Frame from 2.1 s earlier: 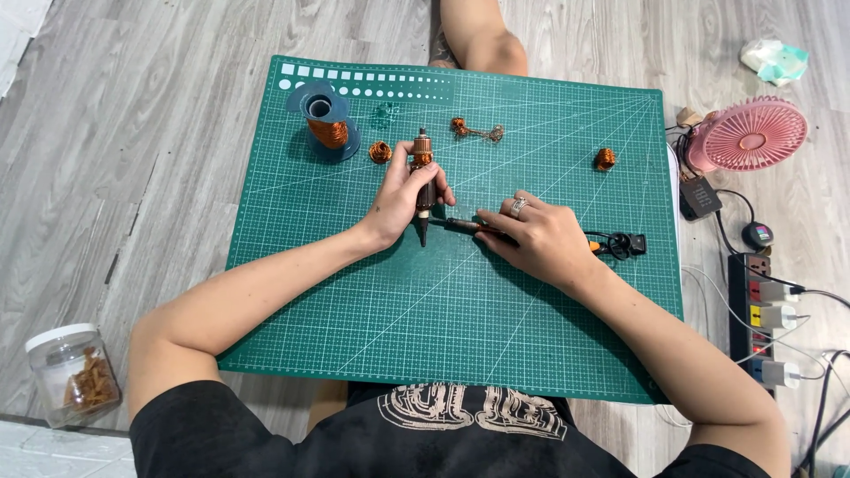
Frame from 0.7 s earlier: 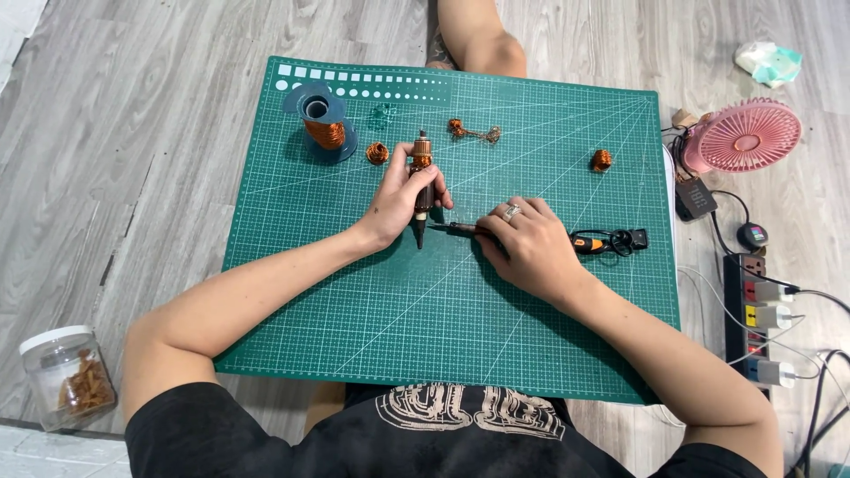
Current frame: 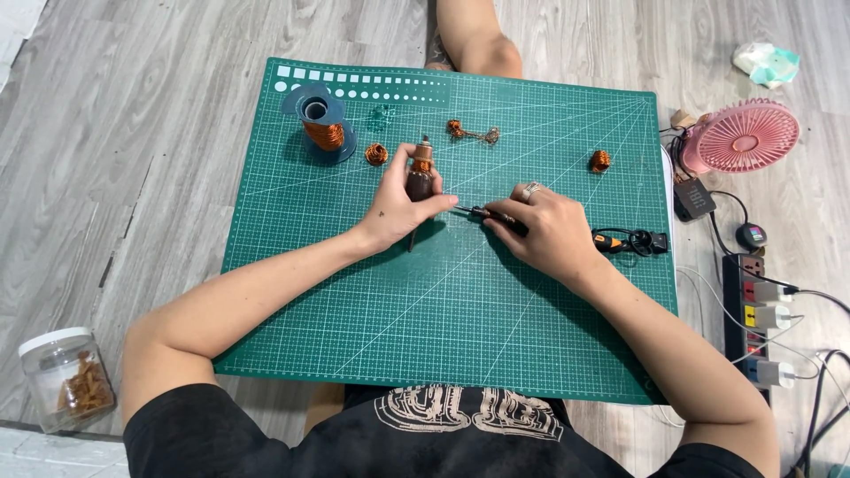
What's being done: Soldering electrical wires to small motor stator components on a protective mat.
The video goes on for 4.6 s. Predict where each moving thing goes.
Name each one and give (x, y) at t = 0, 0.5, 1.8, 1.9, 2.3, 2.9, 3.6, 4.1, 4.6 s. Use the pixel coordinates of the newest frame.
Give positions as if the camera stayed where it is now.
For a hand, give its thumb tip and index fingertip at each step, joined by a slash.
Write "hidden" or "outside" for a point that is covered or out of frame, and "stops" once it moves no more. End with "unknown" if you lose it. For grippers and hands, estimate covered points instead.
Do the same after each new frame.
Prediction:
black and orange soldering iron with bundled cord: (551, 230) (559, 223) (546, 246) (556, 242) (557, 234) (557, 250) (550, 255) (546, 238) (527, 246)
left hand: (454, 200)/(431, 159) (457, 212)/(446, 179) (448, 184)/(446, 175) (445, 182)/(443, 175) (454, 198)/(452, 183) (444, 187)/(441, 175) (444, 186)/(439, 178) (451, 195)/(448, 182) (444, 191)/(440, 179)
right hand: (491, 216)/(494, 209) (506, 206)/(505, 198) (482, 240)/(479, 233) (486, 231)/(485, 225) (503, 206)/(502, 199) (494, 231)/(489, 217) (474, 251)/(467, 240) (495, 222)/(490, 206) (498, 245)/(495, 224)

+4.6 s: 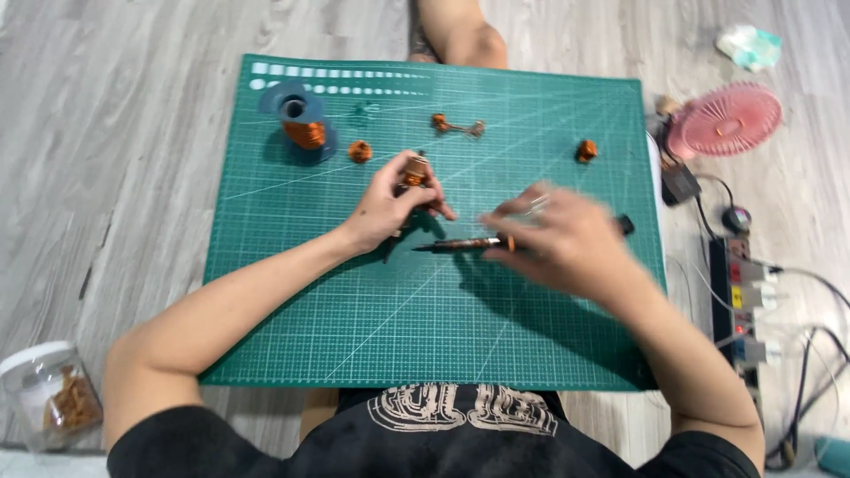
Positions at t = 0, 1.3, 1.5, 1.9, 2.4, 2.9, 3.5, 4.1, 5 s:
copper-wound motor armature: (410, 185) (397, 200) (400, 198) (408, 188) (406, 190) (405, 187) (397, 186) (405, 189) (408, 192)
right hand: (491, 243)/(488, 222) (656, 283)/(647, 265) (658, 283)/(648, 266) (761, 275)/(747, 244) (469, 248)/(472, 238) (469, 224)/(466, 206) (492, 225)/(490, 225) (498, 207)/(480, 205) (481, 217)/(481, 215)

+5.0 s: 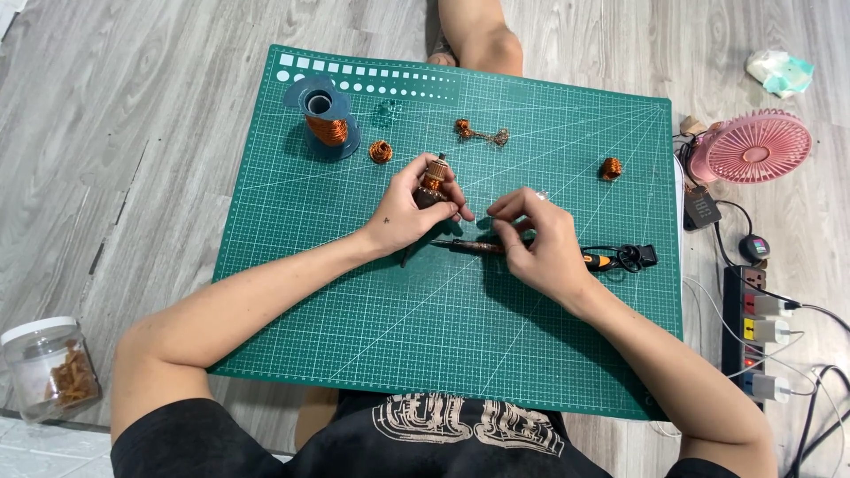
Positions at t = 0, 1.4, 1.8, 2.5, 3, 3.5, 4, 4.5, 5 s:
copper-wound motor armature: (428, 191) (425, 189) (431, 193) (434, 196) (442, 223) (440, 220) (443, 219) (464, 259) (463, 233)
left hand: (453, 204)/(452, 178) (448, 196)/(447, 174) (446, 204)/(458, 178) (448, 208)/(461, 182) (460, 222)/(474, 195) (465, 222)/(471, 196) (473, 236)/(482, 199) (472, 256)/(506, 243) (477, 245)/(489, 220)
right hand: (497, 222)/(498, 220) (521, 204)/(525, 201) (506, 216)/(514, 198) (533, 208)/(516, 184) (501, 218)/(487, 196) (483, 249)/(470, 243) (517, 212)/(494, 234) (516, 192)/(510, 192) (508, 221)/(496, 224)

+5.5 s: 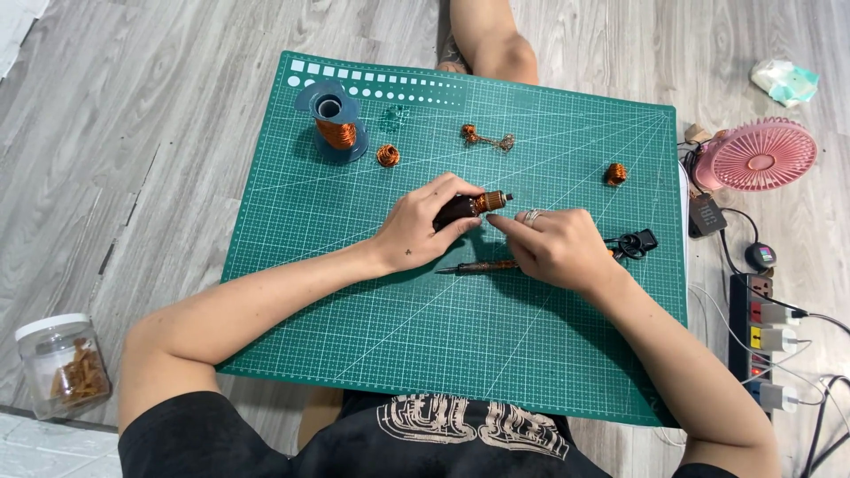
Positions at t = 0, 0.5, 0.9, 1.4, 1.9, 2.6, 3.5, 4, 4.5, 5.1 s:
copper-wound motor armature: (461, 210) (476, 246) (475, 243) (472, 231) (465, 215) (472, 237) (467, 220) (468, 218) (461, 208) (477, 234)
left hand: (479, 220)/(482, 194) (486, 255)/(491, 238) (484, 253)/(491, 230) (484, 241)/(493, 219) (481, 228)/(484, 205) (485, 248)/(489, 228) (483, 227)/(489, 203) (483, 227)/(489, 201) (479, 219)/(484, 192) (487, 241)/(494, 219)
right hand: (516, 216)/(500, 220) (515, 213)/(514, 211) (512, 215)/(513, 218) (504, 229)/(503, 234) (508, 226)/(503, 227) (509, 217)/(505, 216) (499, 238)/(490, 233) (496, 236)/(488, 229) (504, 225)/(491, 225) (509, 216)/(506, 213)

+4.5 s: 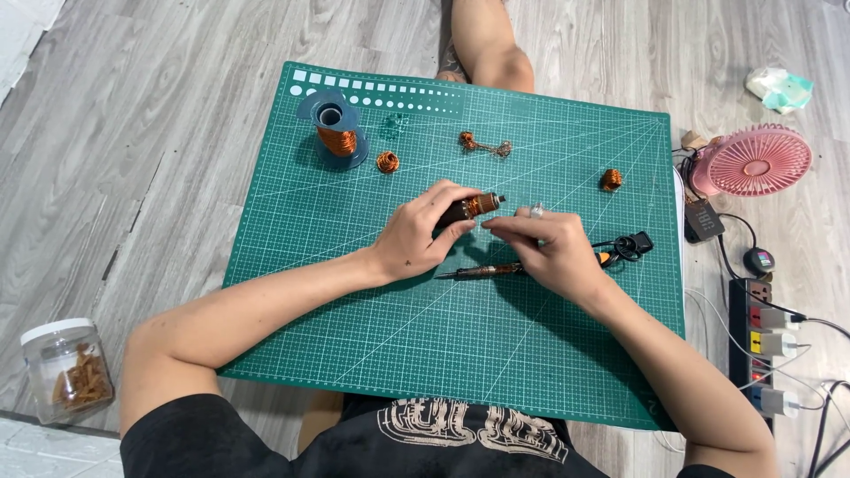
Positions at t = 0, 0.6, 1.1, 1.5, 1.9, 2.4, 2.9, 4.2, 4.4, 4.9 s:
copper-wound motor armature: (458, 212) (474, 238) (462, 212) (476, 242) (466, 225) (458, 223) (455, 219) (458, 224) (456, 222) (444, 201)
left hand: (476, 222)/(480, 196) (484, 245)/(491, 223) (477, 223)/(483, 195) (486, 251)/(495, 230) (480, 233)/(486, 207) (482, 234)/(484, 217) (477, 228)/(477, 210) (481, 234)/(479, 219) (480, 231)/(476, 215) (471, 202)/(467, 192)
right hand: (500, 229)/(487, 229) (505, 220)/(502, 217) (504, 228)/(492, 232) (511, 218)/(503, 215) (497, 231)/(492, 230) (495, 236)/(496, 236) (507, 339)/(507, 338) outside (488, 469)/(476, 476) (478, 215)/(499, 206)

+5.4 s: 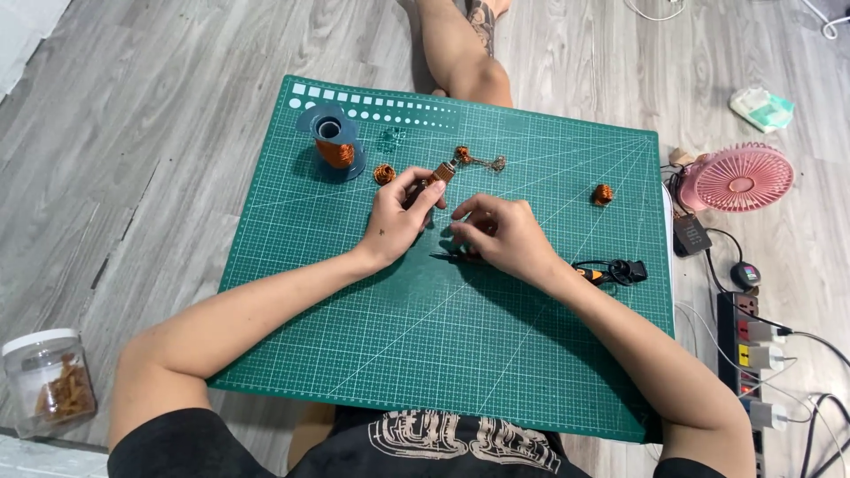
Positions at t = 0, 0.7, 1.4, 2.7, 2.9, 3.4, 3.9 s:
copper-wound motor armature: (424, 190) (448, 240) (438, 233) (421, 199) (426, 208) (428, 211) (413, 186)
left hand: (439, 184)/(444, 186) (470, 254)/(462, 213) (453, 240)/(450, 223) (445, 208)/(444, 186) (452, 221)/(452, 200) (451, 219)/(447, 203) (434, 190)/(430, 183)
right hand: (456, 232)/(456, 221) (478, 221)/(474, 203) (462, 229)/(465, 210) (455, 225)/(468, 208) (455, 227)/(467, 211) (476, 247)/(478, 225) (474, 234)/(473, 221)

